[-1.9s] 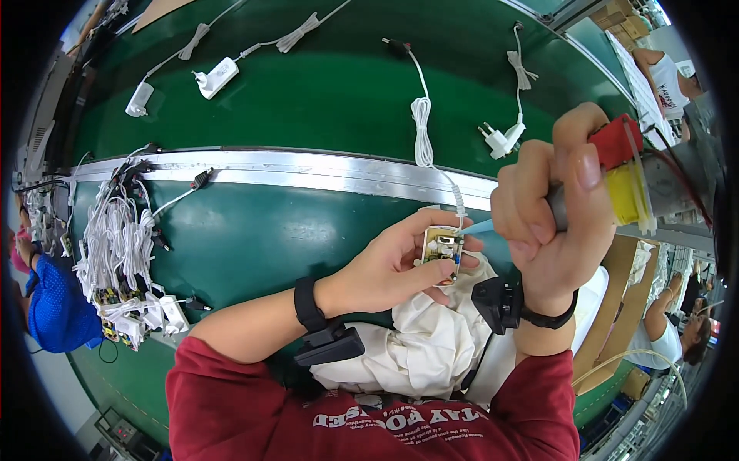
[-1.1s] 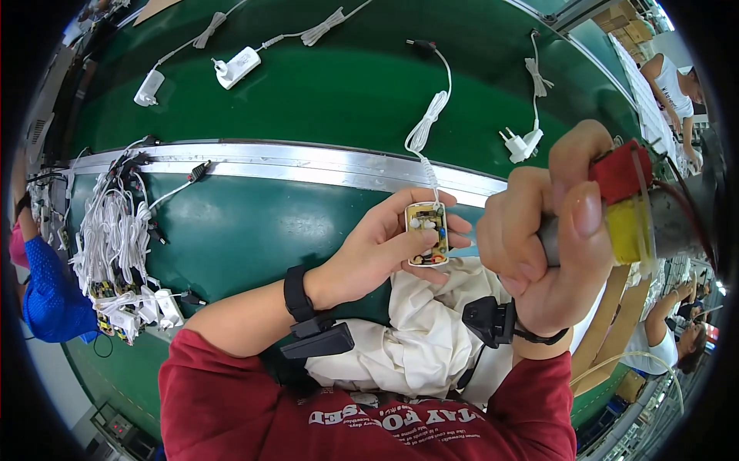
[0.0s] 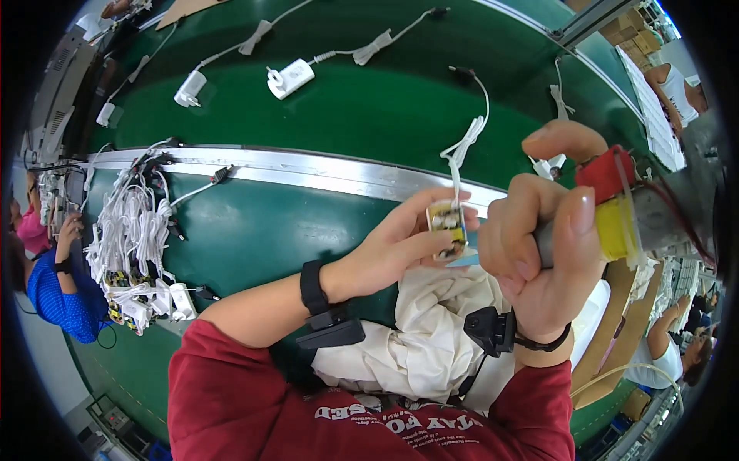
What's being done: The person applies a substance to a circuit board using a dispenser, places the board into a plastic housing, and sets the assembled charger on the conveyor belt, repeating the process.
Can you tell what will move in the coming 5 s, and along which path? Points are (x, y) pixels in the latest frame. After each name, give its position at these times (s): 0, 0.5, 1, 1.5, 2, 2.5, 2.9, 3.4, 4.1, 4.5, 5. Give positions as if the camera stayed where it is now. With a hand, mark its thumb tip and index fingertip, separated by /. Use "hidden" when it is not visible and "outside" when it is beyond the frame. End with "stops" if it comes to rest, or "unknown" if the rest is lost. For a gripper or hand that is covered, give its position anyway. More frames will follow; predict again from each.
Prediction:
glue dispenser with blue nozzle: (610, 228) (602, 216) (624, 218) (620, 186) (601, 207) (585, 216) (584, 206) (570, 222) (605, 222) (601, 206) (610, 195)
white charger with cable: (447, 230) (469, 117) (466, 130) stops
white charger with cable: (290, 77) (290, 77) (349, 109) (416, 271) (424, 271) (409, 233) (406, 232) (405, 237) (446, 109) (362, 144) (362, 144)
white charger with cable: (189, 88) (189, 88) (189, 88) (189, 88) (189, 88) (189, 88) (189, 88) (189, 88) (189, 88) (225, 107) (317, 161)
left hand: (450, 227)/(468, 191) (467, 138)/(465, 108) (386, 94)/(384, 104) (448, 254)/(463, 220) (447, 267)/(463, 235) (426, 226)/(443, 204) (424, 222)/(446, 201) (422, 219)/(451, 199) (500, 130)/(510, 93) (313, 58)/(298, 37) (376, 104)/(373, 107)
right hand: (591, 178)/(529, 140) (576, 164)/(525, 138) (598, 170)/(553, 142) (593, 128)/(551, 110) (561, 155)/(540, 156) (557, 153)/(521, 162) (558, 147)/(517, 158) (533, 167)/(502, 171) (585, 164)/(524, 128) (574, 154)/(518, 123) (584, 144)/(532, 123)

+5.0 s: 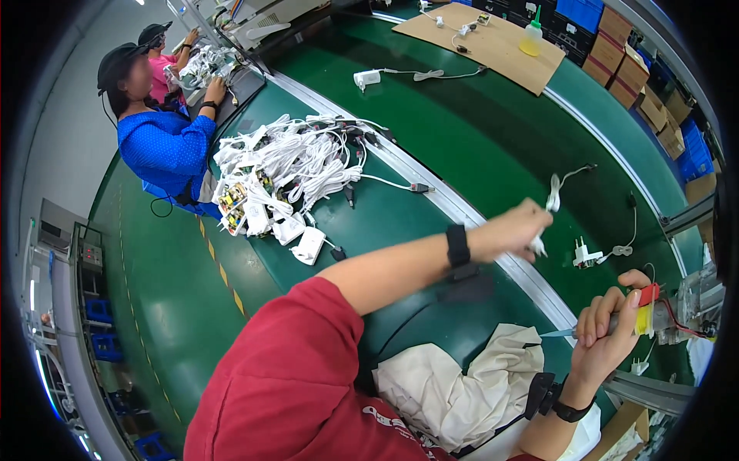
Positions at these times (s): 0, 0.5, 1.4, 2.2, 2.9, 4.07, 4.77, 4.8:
glue dispenser with blue nozzle: (642, 317) (646, 312) (637, 310) (632, 314) (626, 311) (634, 313) (637, 308) (638, 308)
white charger with cable: (536, 240) (527, 337) (537, 329) (537, 308) (549, 305) (570, 238) stops
white charger with cable: (367, 78) (367, 78) (367, 78) (367, 78) (367, 78) (367, 78) (522, 212) (526, 228)
left hand: (551, 226)/(542, 225) (536, 342)/(548, 329) (532, 344)/(550, 327) (531, 315)/(548, 303) (536, 306)/(553, 305) (531, 181)/(532, 158) (529, 185)/(518, 184) (538, 205)/(530, 205)
right hand: (641, 290)/(625, 276) (646, 287)/(631, 271) (636, 279)/(619, 288) (633, 284)/(614, 290) (623, 283)/(607, 287) (632, 286)/(618, 268) (634, 280)/(619, 265) (635, 280)/(620, 264)

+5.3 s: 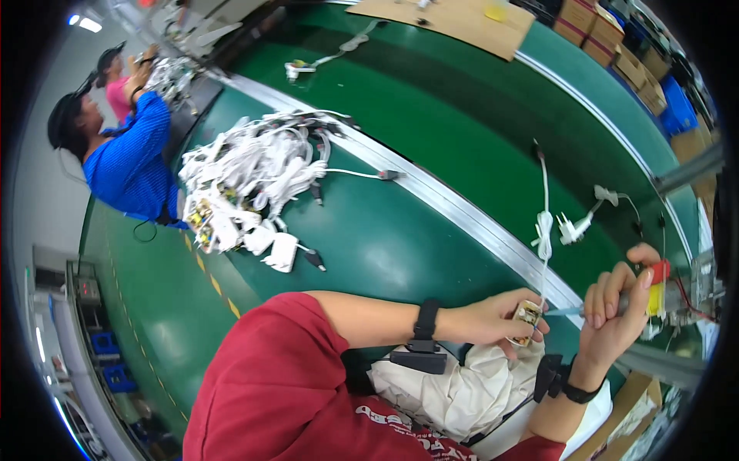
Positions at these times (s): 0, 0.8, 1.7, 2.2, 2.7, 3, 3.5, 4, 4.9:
glue dispenser with blue nozzle: (652, 298) (628, 282) (616, 275) (602, 273) (602, 266) (608, 272) (602, 272) (598, 269) (624, 252)
white charger with cable: (525, 322) (517, 307) (513, 276) (518, 277) (518, 271) (530, 264) (543, 191) (535, 207) (535, 207)
white charger with cable: (298, 70) (298, 70) (298, 70) (298, 70) (298, 70) (298, 70) (298, 70) (329, 92) (498, 290)
left hand: (532, 331)/(545, 312) (516, 318)/(534, 296) (509, 282)/(522, 268) (507, 278)/(525, 268) (504, 273)/(523, 265) (517, 272)/(530, 256) (514, 202)/(528, 180) (329, 89)/(320, 81) (511, 292)/(520, 275)
right hand: (652, 270)/(634, 250) (618, 253)/(605, 252) (611, 249)/(591, 245) (594, 252)/(576, 252) (592, 249)/(571, 236) (603, 249)/(578, 232) (591, 241)/(572, 232) (583, 240)/(568, 234) (617, 224)/(598, 217)

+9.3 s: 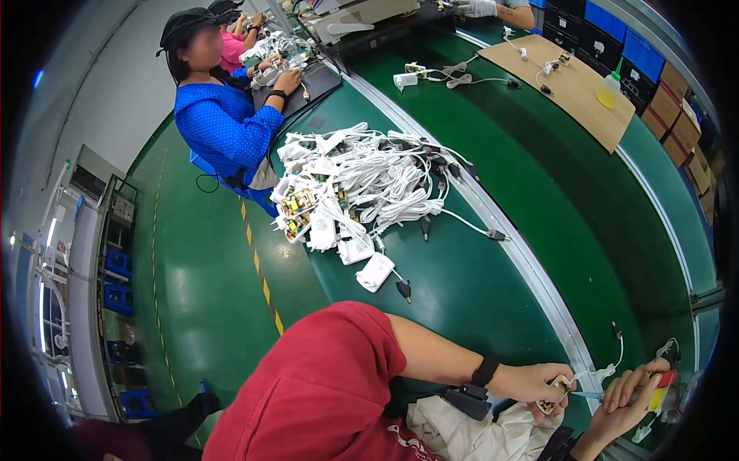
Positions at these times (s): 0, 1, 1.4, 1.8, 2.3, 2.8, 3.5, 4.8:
white charger with cable: (554, 393) (586, 384) (588, 385) (591, 374) (591, 371) (594, 372) hidden (647, 341)
white charger with cable: (405, 81) (405, 81) (405, 81) (405, 81) (405, 81) (405, 81) (405, 81) (532, 199)
left hand: (561, 398)/(572, 387) (554, 404)/(571, 390) (553, 405)/(571, 392) (559, 389)/(574, 377) (562, 380)/(576, 372) (570, 371)/(580, 374) (615, 321)/(629, 302) (542, 232)/(537, 232)

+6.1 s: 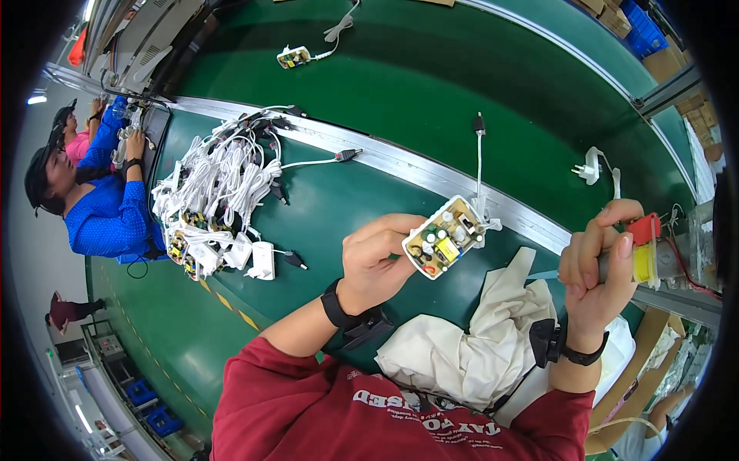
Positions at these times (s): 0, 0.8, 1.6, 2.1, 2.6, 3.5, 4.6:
glue dispenser with blue nozzle: hidden (646, 247) hidden hidden (638, 239) (626, 250) (632, 252)
white charger with cable: (443, 236) (132, 78) (155, 163) hidden hidden hidden hidden
white charger with cable: (293, 56) (293, 56) (293, 56) (293, 56) (293, 56) (395, 67) (503, 283)
left hand: (429, 247)/(415, 251) (103, 63)/(111, 63) (159, 172)/(160, 175) (155, 173)/(155, 167) (150, 173)/(153, 166) (394, 71)/(394, 66) (508, 295)/(529, 266)

